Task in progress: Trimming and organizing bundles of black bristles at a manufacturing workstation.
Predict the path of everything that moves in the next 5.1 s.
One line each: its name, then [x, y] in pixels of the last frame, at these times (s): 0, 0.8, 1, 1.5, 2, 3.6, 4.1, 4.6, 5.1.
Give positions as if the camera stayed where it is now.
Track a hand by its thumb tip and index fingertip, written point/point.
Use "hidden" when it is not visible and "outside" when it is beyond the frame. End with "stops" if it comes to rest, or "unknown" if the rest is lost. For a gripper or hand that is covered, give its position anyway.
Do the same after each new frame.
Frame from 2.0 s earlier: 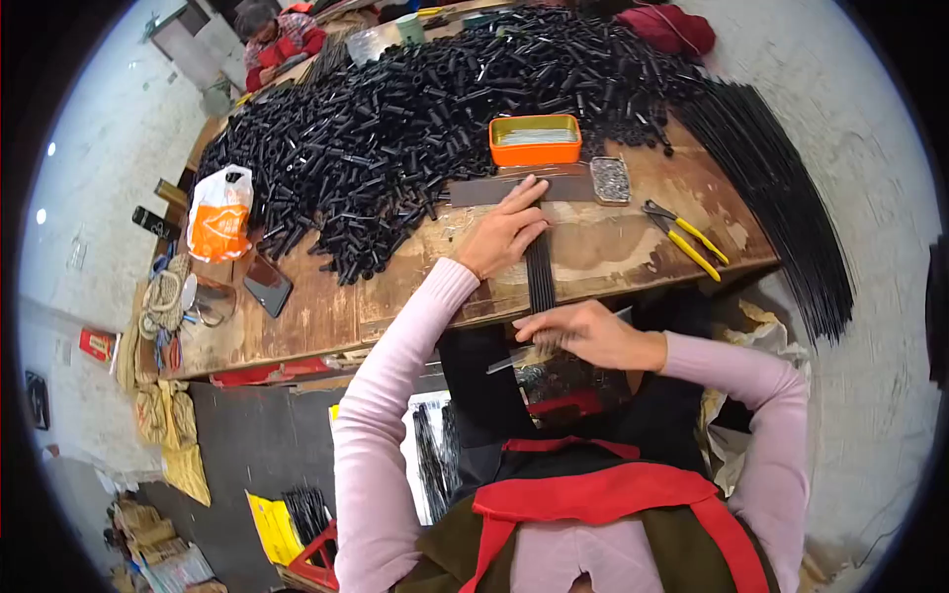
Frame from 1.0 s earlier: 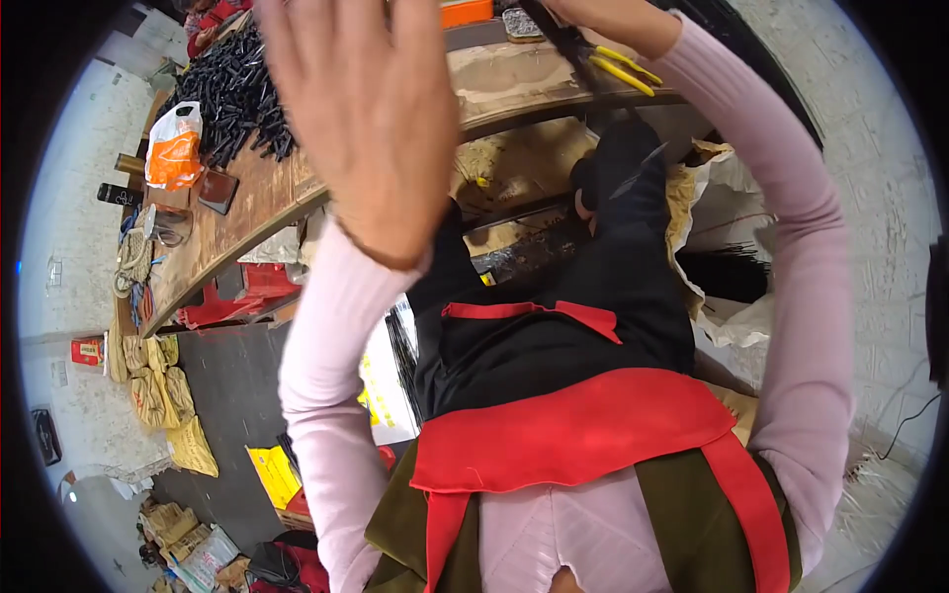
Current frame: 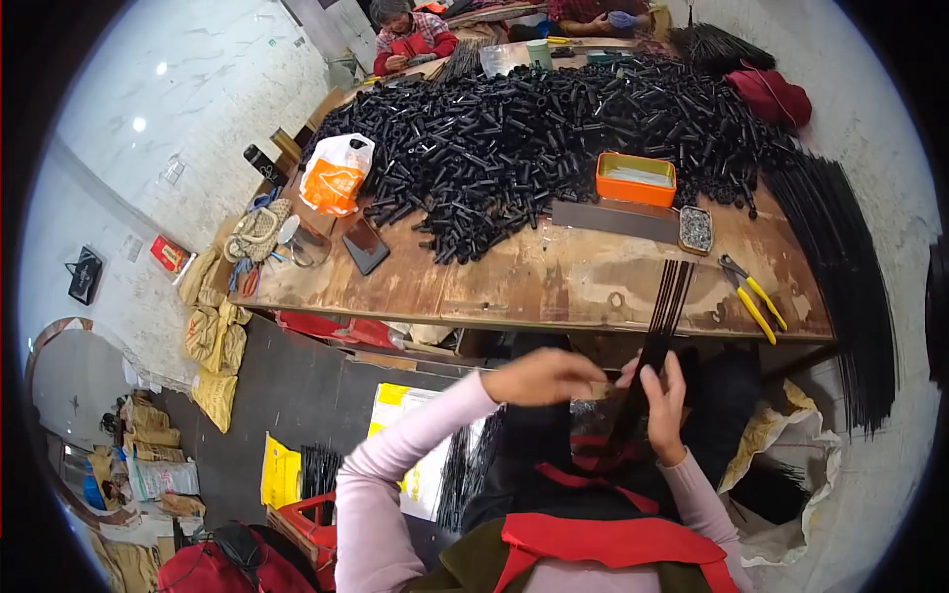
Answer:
bundle of black rods threaded with wire: [648, 363] [656, 346] [657, 350] [649, 349] [615, 500] [613, 516] stops
black plastic runner sleeve: hidden hidden [533, 209] [535, 233] [539, 282] [546, 391] stops
left hand: [588, 394]/[601, 381] [515, 133]/[513, 129] [524, 208]/[529, 198] [583, 222]/[585, 208] [606, 308]/[619, 299] [574, 375]/[584, 361] [574, 375]/[580, 363] [574, 374]/[587, 367] [578, 377]/[591, 365]
right hand: [646, 364]/[642, 361] [649, 345]/[641, 348] [652, 341]/[644, 345] [649, 341]/[636, 346] [607, 416]/[600, 415] [598, 432]/[595, 427] stops

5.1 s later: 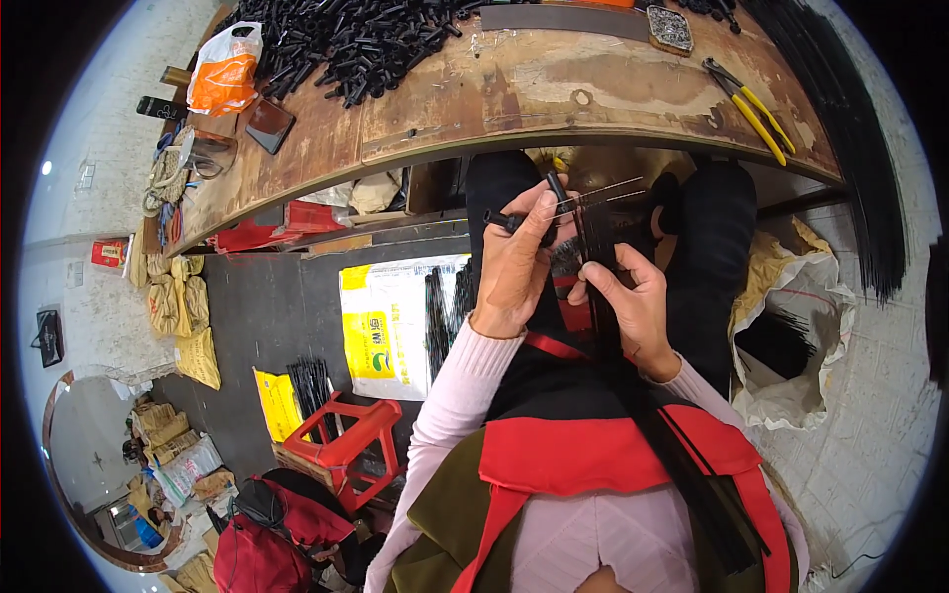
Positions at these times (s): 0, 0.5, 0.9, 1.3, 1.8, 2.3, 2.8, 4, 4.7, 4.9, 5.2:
black plastic runner sleeve: [512, 224] [509, 238] [507, 233] [508, 232] [519, 234] [544, 153] [550, 154] [560, 157] [540, 163] stops
left hand: [548, 198]/[562, 183] [550, 211]/[560, 191] [555, 217]/[553, 188] [549, 217]/[558, 189] [545, 214]/[576, 204] [592, 154]/[621, 164] [560, 172]/[565, 153] [562, 177]/[571, 156] [563, 222]/[516, 158] [561, 218]/[512, 157] [551, 219]/[513, 152]
right hand: [587, 268]/[583, 265] [584, 265]/[580, 260] [582, 255]/[578, 245] [583, 248]/[569, 242] [585, 246]/[568, 236] [582, 257]/[560, 226] [588, 252]/[569, 220] [595, 253]/[572, 219] [583, 248]/[561, 222] stops

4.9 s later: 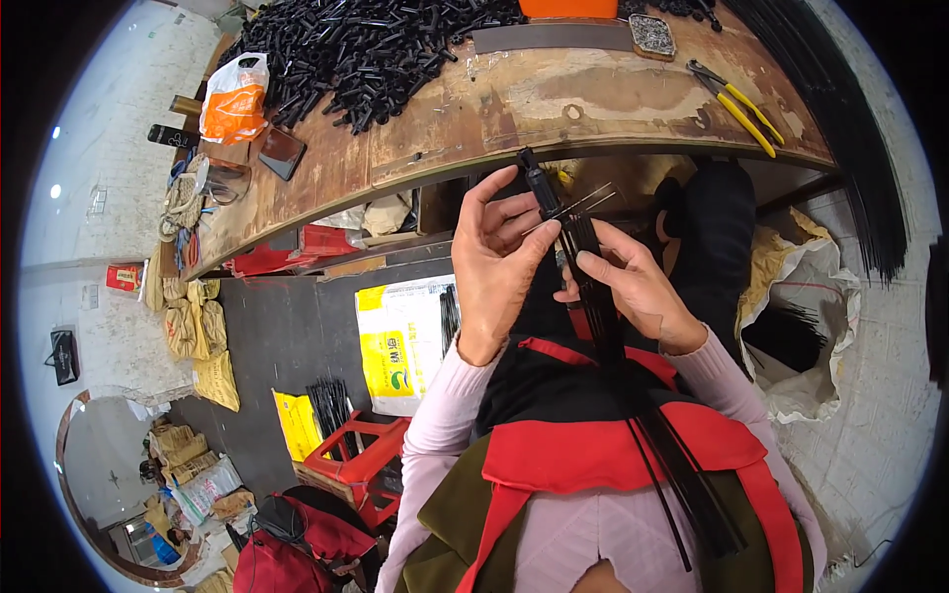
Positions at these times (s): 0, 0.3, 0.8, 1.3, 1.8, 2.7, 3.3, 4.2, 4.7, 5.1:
bundle of black rods threaded with wire: [618, 378] [620, 378] [617, 368] [540, 260] [518, 224] [507, 220] [505, 227] [510, 229] [507, 245] [514, 252]
slim black plastic tube: [552, 211] [551, 214] [566, 211] [520, 195] [503, 161] [495, 153] [500, 164] [498, 164] [489, 178] [501, 185]
black plastic runner sleeve: [535, 176] [534, 178] [550, 174] [499, 152] [480, 120] [472, 114] [479, 125] [476, 124] [465, 137] [480, 144]
left hand: [560, 228]/[512, 174] [551, 229]/[512, 169] [564, 232]/[559, 197] [521, 213]/[514, 182] [499, 166]/[496, 145] [484, 167]/[486, 140] [492, 179]/[490, 147] [488, 173]/[489, 150] [465, 177]/[482, 153] [493, 195]/[504, 166]
right hand: [583, 255]/[560, 231] [581, 261]/[559, 236] [588, 257]/[566, 237] [553, 242]/[545, 210] [535, 202]/[523, 184] [530, 195]/[521, 185] [523, 208]/[525, 198] [529, 194]/[527, 186] [519, 211]/[519, 204] [535, 214]/[526, 203]

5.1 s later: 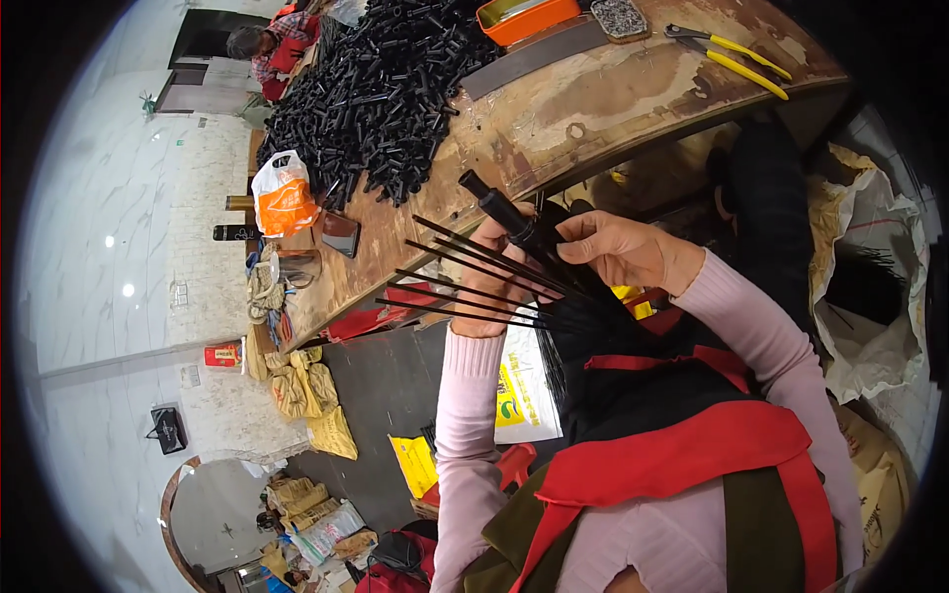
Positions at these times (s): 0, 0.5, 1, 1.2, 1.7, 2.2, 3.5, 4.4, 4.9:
bundle of black rods threaded with wire: [552, 291] [560, 254] [544, 265] [551, 260] [549, 257] [552, 259] [559, 280] [551, 284] [563, 275]
slim black plastic tube: [522, 231] [537, 179] [528, 184] [535, 194] [537, 180] [528, 184] [539, 211] [539, 223] hidden
black plastic runner sleeve: [491, 200] [510, 142] [496, 144] [511, 157] [515, 143] [503, 147] [507, 173] [510, 187] [527, 192]
left hand: [516, 244]/[521, 212] [507, 221]/[524, 192] [549, 213]/[530, 204] [554, 215]/[536, 206] [555, 206]/[539, 198] [543, 208]/[530, 199] [571, 225]/[563, 217] [573, 238]/[574, 227] [581, 236]/[581, 231]
right hand: [560, 249]/[552, 240] [571, 221]/[571, 213] [558, 228]/[555, 210] [569, 229]/[570, 214] [572, 224]/[574, 213] [564, 219]/[563, 206] [579, 240]/[576, 228] [582, 249]/[574, 240] [590, 241]/[557, 236]

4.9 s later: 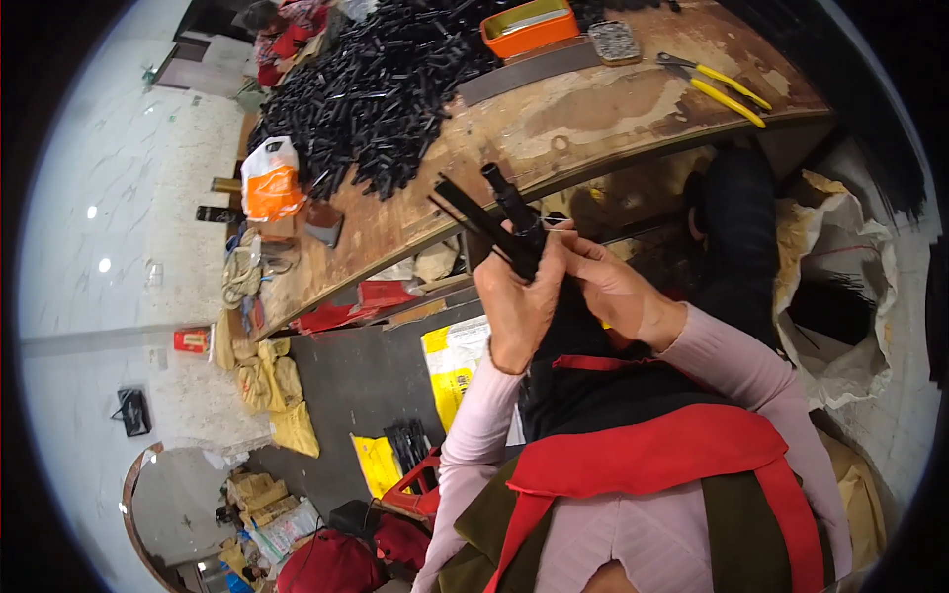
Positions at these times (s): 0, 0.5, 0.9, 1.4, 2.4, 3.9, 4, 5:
bundle of black rods threaded with wire: [534, 274] [541, 265] [550, 244] [555, 284] [559, 277] [544, 266] [546, 266] [549, 273]
black plastic runner sleeve: [507, 196] [543, 204] [550, 193] [548, 214] [569, 218] [542, 203] [545, 202] [551, 214]
yellow-handled pliers: [713, 83] [701, 77] [706, 155] [639, 291] [662, 298] [640, 252] [637, 248] [634, 241]
left hand: [553, 239]/[554, 234] [573, 259]/[584, 257] [597, 240]/[597, 234] [592, 275]/[608, 245] [600, 281]/[619, 232] [579, 256]/[583, 248] [584, 254]/[584, 250] [588, 268]/[593, 265]
right hand: [561, 245]/[531, 239] [707, 103]/[715, 73] [706, 179]/[690, 193] [663, 292]/[624, 254] [686, 343]/[676, 319] [669, 251]/[641, 211] [671, 241]/[636, 195] [672, 226]/[627, 175]

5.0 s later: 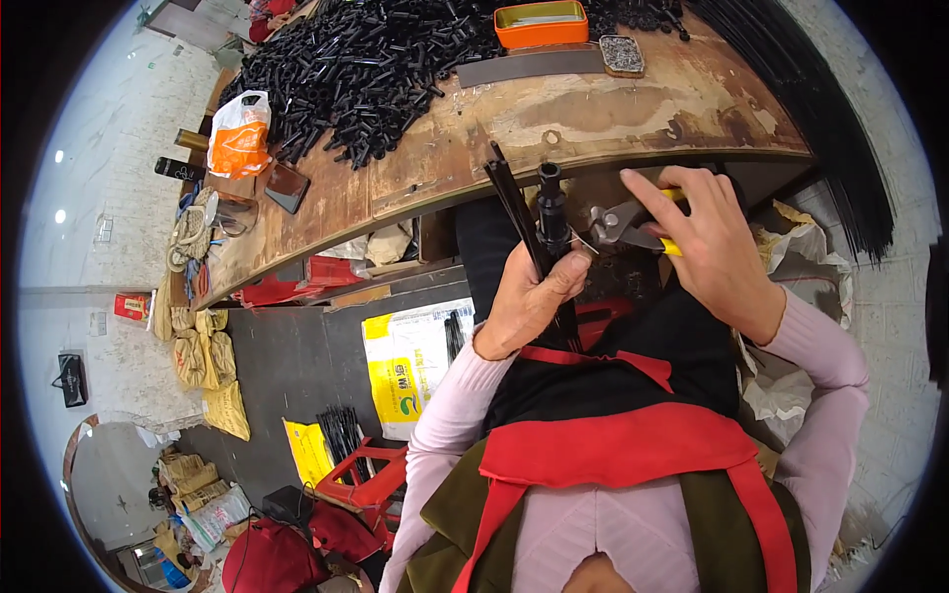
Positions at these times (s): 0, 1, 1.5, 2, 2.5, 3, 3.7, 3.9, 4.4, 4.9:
bundle of black rods threaded with wire: [540, 256] [541, 258] [549, 256] [545, 260] [549, 246] [546, 246] [537, 249] [537, 251] [537, 252] [533, 227]
black plastic runner sleeve: [552, 199] [556, 197] [565, 191] [567, 203] [569, 181] [570, 183] [554, 181] [561, 189] [556, 189] [549, 169]
yellow-handled pliers: [649, 230] [656, 260] [658, 257] [656, 275] [654, 254] [656, 271] [646, 238] [652, 282] [642, 267] [632, 240]
left hand: [582, 256]/[584, 254] [580, 256]/[580, 260] [593, 253]/[596, 253] [585, 265]/[595, 248] [590, 243]/[593, 221] [588, 240]/[599, 200] [580, 240]/[594, 215] [581, 249]/[598, 225] [578, 252]/[580, 229] [571, 220]/[573, 204]
right hand: [663, 230]/[634, 174] [653, 285]/[627, 250] [651, 276]/[635, 249] [654, 319]/[633, 276] [666, 313]/[648, 252] [668, 314]/[646, 282] [668, 259]/[661, 210] [673, 337]/[647, 304] [644, 288]/[636, 280] [620, 261]/[635, 277]

